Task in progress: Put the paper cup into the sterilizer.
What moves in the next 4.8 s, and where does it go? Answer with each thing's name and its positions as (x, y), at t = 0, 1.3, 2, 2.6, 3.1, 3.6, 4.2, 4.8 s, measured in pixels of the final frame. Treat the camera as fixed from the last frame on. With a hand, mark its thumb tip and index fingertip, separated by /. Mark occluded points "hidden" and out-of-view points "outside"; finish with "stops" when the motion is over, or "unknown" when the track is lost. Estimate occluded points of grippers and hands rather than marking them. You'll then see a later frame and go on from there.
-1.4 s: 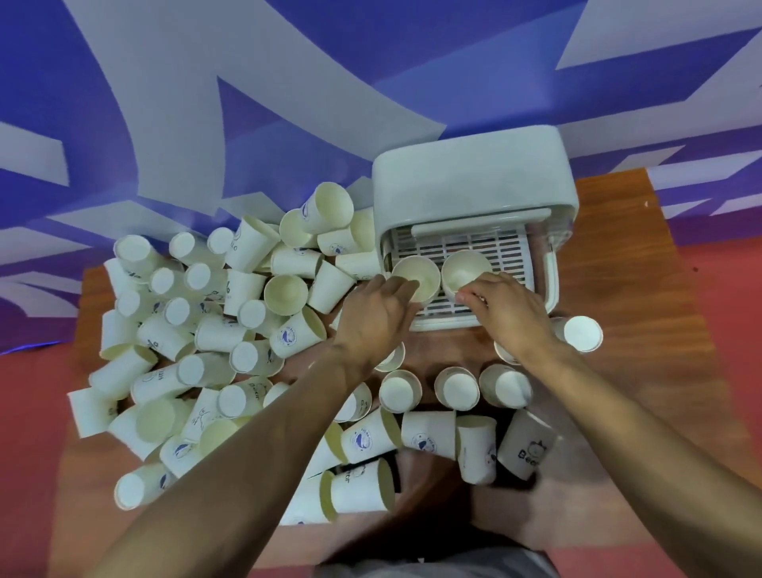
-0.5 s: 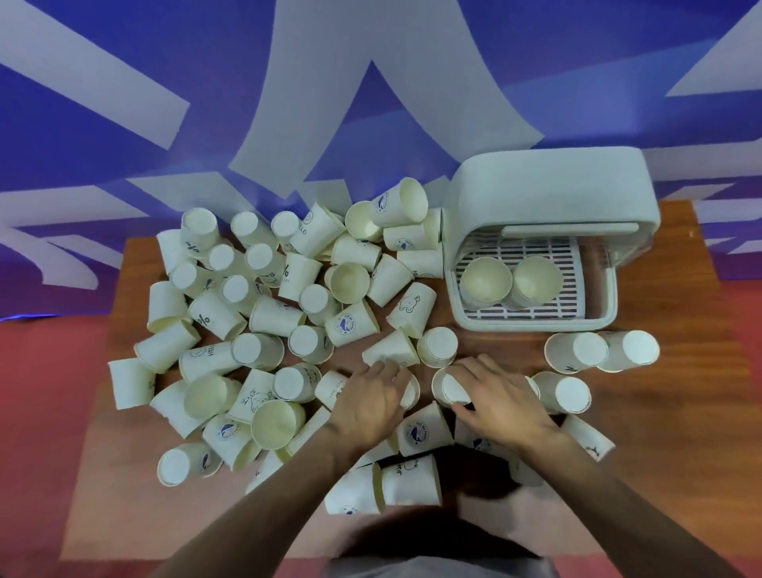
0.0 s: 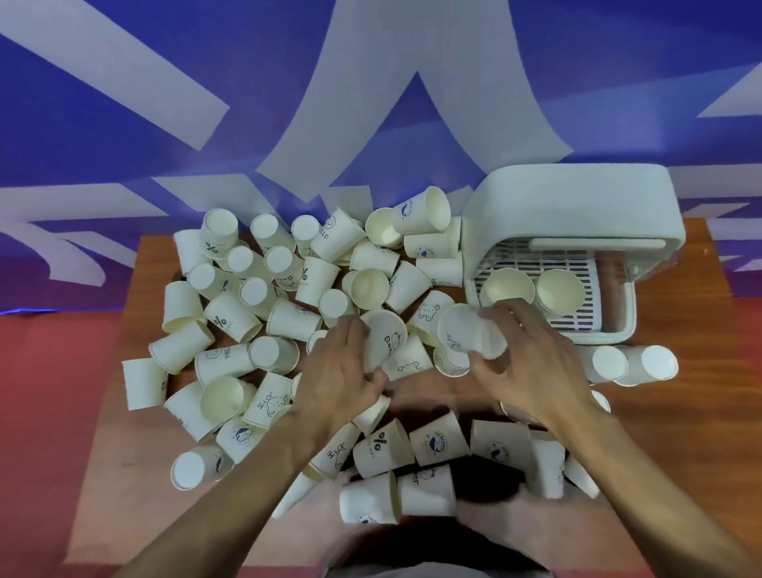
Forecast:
white paper cup: (381, 337) (416, 350) (520, 281) (510, 288) stops
white paper cup: (470, 331) (472, 338) (609, 290) (574, 287) (560, 289) stops
paper cup with blue logo: (319, 343) (319, 343) (319, 343) (319, 343) (319, 343) (319, 343) (329, 343) (369, 350)
paper cup with animal drawing: (407, 358) (407, 358) (407, 358) (407, 358) (407, 358) (407, 358) (373, 398) (391, 381)
left hand: (377, 371)/(364, 337) (410, 343)/(403, 330) (511, 310)/(512, 311) (513, 316)/(500, 323) (517, 315)/(505, 310) (392, 371)/(392, 377) (342, 349)/(323, 328) (363, 379)/(340, 357)
right hand: (475, 357)/(485, 318) (491, 358)/(491, 337) (608, 323)/(601, 316) (571, 316)/(565, 308) (551, 310)/(544, 309) (496, 363)/(487, 352) (421, 376)/(426, 372) (419, 377)/(424, 369)

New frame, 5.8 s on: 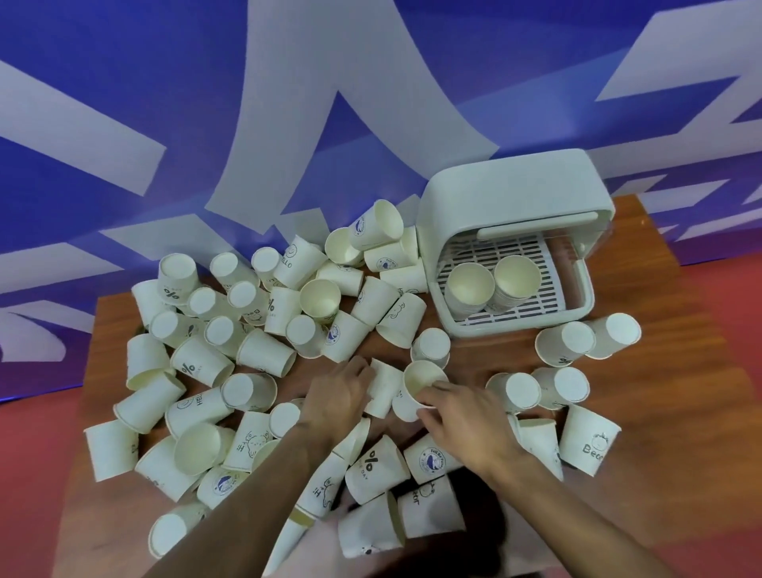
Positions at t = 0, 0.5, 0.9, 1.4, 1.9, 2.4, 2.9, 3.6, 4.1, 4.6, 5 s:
paper cup with blue logo: (381, 387) (387, 367) (463, 265) (476, 278) (467, 282) stops
paper cup with animal drawing: (419, 389) (527, 311) (565, 259) (531, 270) (516, 271) stops
white paper cup: (513, 392) (513, 392) (513, 392) (513, 392) (513, 392) (513, 392) (513, 392) (515, 386) (485, 391) (485, 389) (495, 322)
white paper cup: (561, 386) (561, 386) (561, 386) (561, 386) (561, 386) (561, 386) (561, 386) (557, 386) (537, 397) (527, 392) (563, 312)
left hand: (360, 409)/(366, 381) (379, 388)/(376, 378) (477, 292)/(467, 293) (495, 297)/(477, 310) (484, 298)/(472, 309) (482, 299)/(473, 302) (538, 364)/(535, 355) (531, 399)/(522, 365) (501, 392)/(480, 376) (491, 393)/(489, 360) (516, 343)/(501, 342)
right hand: (425, 412)/(425, 410) (532, 341)/(535, 332) (566, 290)/(561, 283) (534, 297)/(530, 294) (513, 288)/(507, 296) (515, 287)/(506, 292) (579, 346)/(566, 328) (568, 397)/(564, 355) (548, 397)/(558, 387) (533, 381)/(518, 358) (577, 335)/(576, 330)

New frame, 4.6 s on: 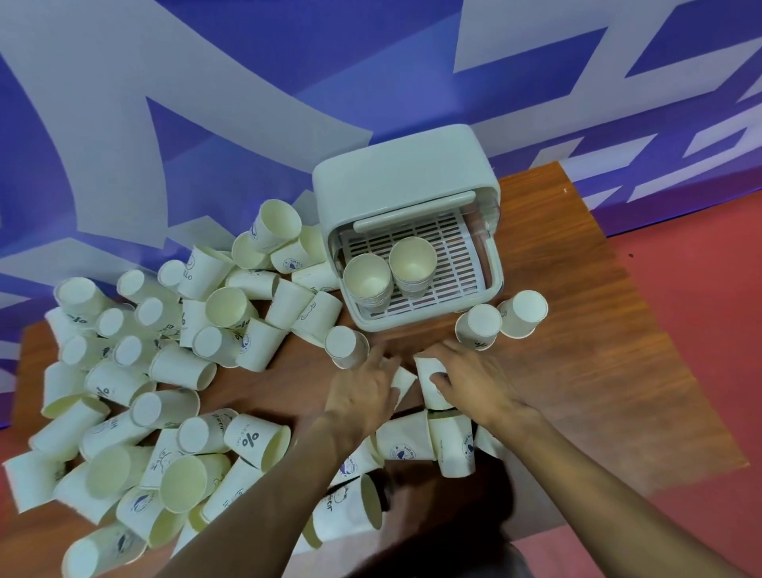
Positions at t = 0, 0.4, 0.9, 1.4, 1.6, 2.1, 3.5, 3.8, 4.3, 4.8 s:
white paper cup: (399, 381) (373, 318) (355, 273) (365, 284) (370, 283) (369, 278) (369, 278) (369, 278) (369, 278) hidden
white paper cup: (433, 381) (435, 301) (420, 260) (414, 263) stops
paper cup with percent sign: (303, 474) (303, 474) (303, 474) (303, 474) (303, 474) (303, 474) (320, 423) (311, 428) (295, 362) (343, 263)
white paper cup: (345, 346) (345, 346) (345, 346) (345, 346) (345, 346) (345, 346) (279, 368) (288, 377) (325, 313) (445, 242)
left hand: (397, 387)/(397, 353) (381, 340)/(372, 339) (360, 301)/(357, 298) (376, 304)/(367, 314) (377, 305)/(368, 314) (299, 339)/(303, 326) (301, 495)/(290, 480) (286, 500)/(282, 481) (287, 397)/(287, 399) (334, 289)/(335, 303)
right hand: (435, 370)/(422, 348) (445, 325)/(443, 319) (434, 285)/(429, 283) (416, 280)/(412, 284) (411, 273)/(407, 280) (399, 300)/(394, 297) (306, 380)/(261, 357) (303, 381)/(285, 378) (338, 346)/(338, 343) (453, 280)/(448, 272)

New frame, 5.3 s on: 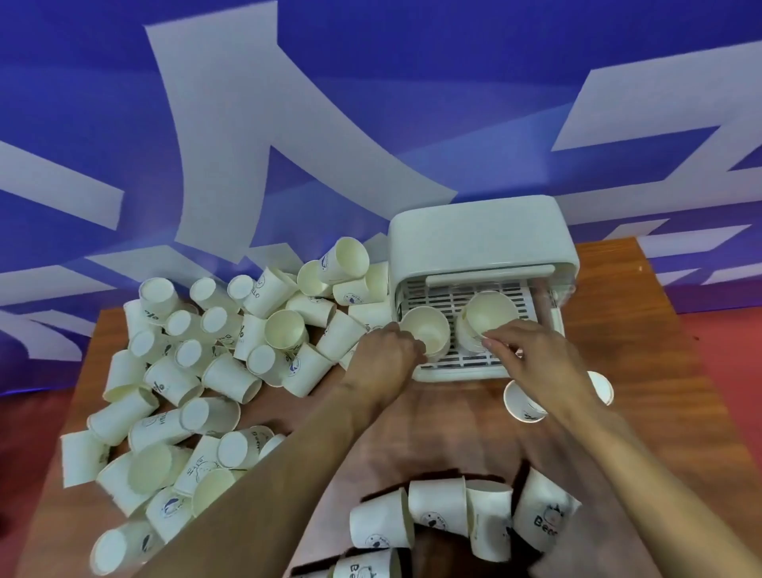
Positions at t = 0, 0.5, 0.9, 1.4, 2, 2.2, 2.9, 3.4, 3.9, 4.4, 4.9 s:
paper cup with blue logo: hidden hidden outside outside (311, 482) (321, 461) (313, 426) (409, 325) (424, 333) (432, 326) (426, 338)
paper cup with blue logo: (381, 520) (381, 520) (381, 520) (379, 523) (358, 429) (388, 412) (397, 411) (514, 318) (485, 318) (481, 314) (485, 319)
left hand: (424, 355)/(412, 360) (420, 347)/(421, 351) (371, 406)/(377, 398) outside/(324, 574) (328, 502)/(322, 486) (335, 494)/(329, 487) (335, 447)/(329, 454) (414, 348)/(406, 361) (424, 351)/(416, 356) (425, 344)/(419, 358) (418, 370)/(411, 356)
right hand: (488, 343)/(483, 340) (467, 335)/(467, 343) (467, 342)/(468, 327) (394, 560)/(373, 490) (373, 464)/(372, 427) (421, 455)/(383, 414) (401, 446)/(400, 447) (527, 359)/(524, 348) (499, 349)/(494, 343) (485, 336)/(485, 342) (491, 351)/(491, 337)

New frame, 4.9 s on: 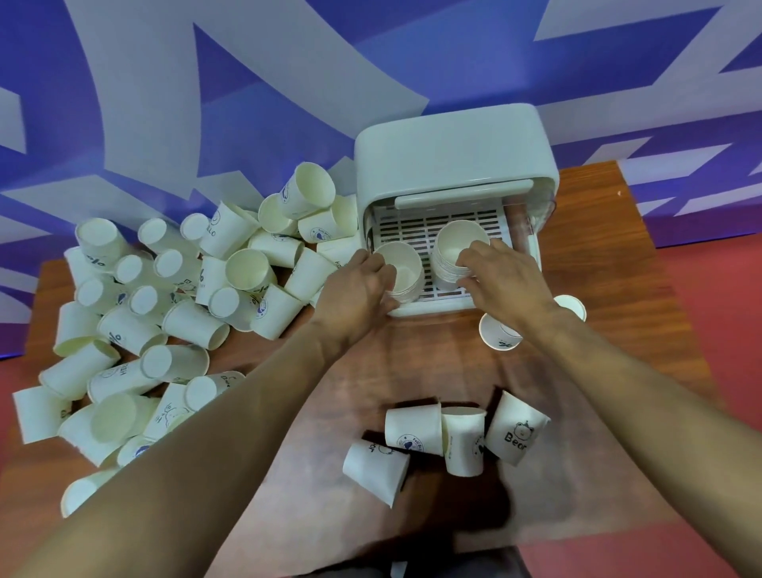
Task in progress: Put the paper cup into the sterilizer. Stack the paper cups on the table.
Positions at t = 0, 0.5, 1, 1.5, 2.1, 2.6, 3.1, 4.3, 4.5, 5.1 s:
paper cup with blue logo: (398, 268) (406, 245) hidden hidden (399, 224) stops
paper cup with blue logo: (460, 247) (462, 234) hidden hidden (444, 219) stops
paper cup with Beer print: (376, 471) (376, 471) (376, 471) (376, 471) (376, 471) (376, 471) (376, 471) (366, 419) (367, 413) (363, 360)
paper cup with blue logo: (413, 428) (413, 428) (413, 428) (413, 428) (413, 428) (412, 426) (360, 362) (354, 365) (354, 365) hidden
paper cup with blue logo: (463, 441) (463, 441) (463, 441) (463, 441) (463, 441) (458, 433) (425, 341) (411, 347) stops
paper cup with Beer print: (516, 428) (516, 428) (516, 428) (516, 428) (516, 428) (516, 428) (516, 428) (446, 416) (439, 402) (433, 337)
left hand: (390, 302)/(382, 287) (409, 281)/(401, 270) (407, 229)/(409, 212) (396, 244)/(404, 205) (436, 393)/(437, 364) (401, 428)/(430, 389) (356, 391)/(352, 386) (317, 477)/(332, 464) (334, 466)/(336, 462) (330, 420)/(335, 415)
right hand: (465, 279)/(465, 265) (464, 274)/(469, 259) (463, 217)/(458, 204) (460, 219)/(457, 219) (452, 369)/(445, 363) (448, 421)/(441, 401) (434, 375)/(429, 371) (446, 453)/(453, 448) (443, 442)/(446, 436) (428, 365)/(427, 364)

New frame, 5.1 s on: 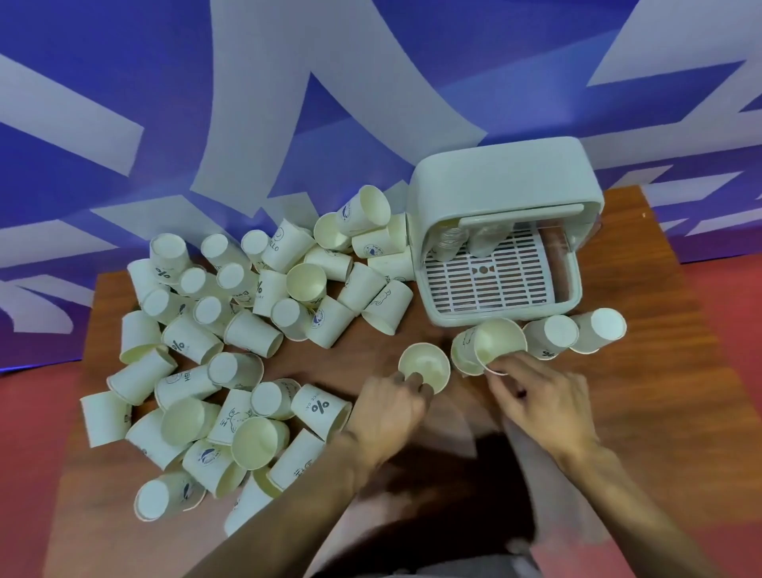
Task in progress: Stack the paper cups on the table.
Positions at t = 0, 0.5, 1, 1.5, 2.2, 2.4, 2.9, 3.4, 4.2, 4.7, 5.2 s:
paper cup with Beer print: (424, 367) (425, 370) (384, 363) (377, 365) (377, 365) (377, 365) (377, 365) hidden hidden hidden hidden
paper cup with Beer print: (498, 344) (471, 351) (452, 352) (417, 357) (417, 357) (417, 357) (417, 357) (417, 357) hidden hidden hidden
white paper cup: (258, 442) (258, 442) (258, 442) (258, 442) (258, 442) (258, 439) (244, 412) (370, 355) (378, 363) stops
paper cup with percent sign: (320, 410) (320, 410) (320, 410) (320, 410) (314, 410) (319, 409) (308, 395) (438, 338) (423, 348) stops
paper cup with animal drawing: (296, 460) (296, 460) (296, 460) (296, 460) (296, 460) (296, 460) (296, 460) (296, 460) (296, 460) (450, 446) (407, 424)
white paper cup: (250, 504) (250, 504) (250, 504) (250, 504) (250, 504) (250, 504) (250, 504) (250, 504) (250, 504) (294, 480) (304, 441)
left hand: (395, 423)/(403, 417) (424, 407)/(410, 409) (385, 413)/(383, 410) (353, 440)/(347, 433) (265, 469)/(237, 477) (269, 471)/(259, 462) (248, 440)/(244, 450) (365, 388)/(357, 394) (379, 388)/(371, 393) (310, 491)/(294, 478) (292, 495)/(287, 481)
right hand: (493, 371)/(491, 369) (470, 374)/(467, 375) (454, 378)/(449, 377) (427, 380)/(423, 369) (304, 419)/(344, 425) (318, 415)/(345, 425) (308, 414)/(310, 408) (435, 373)/(431, 366) (424, 373)/(421, 373) (437, 474)/(453, 399) (415, 453)/(413, 393)

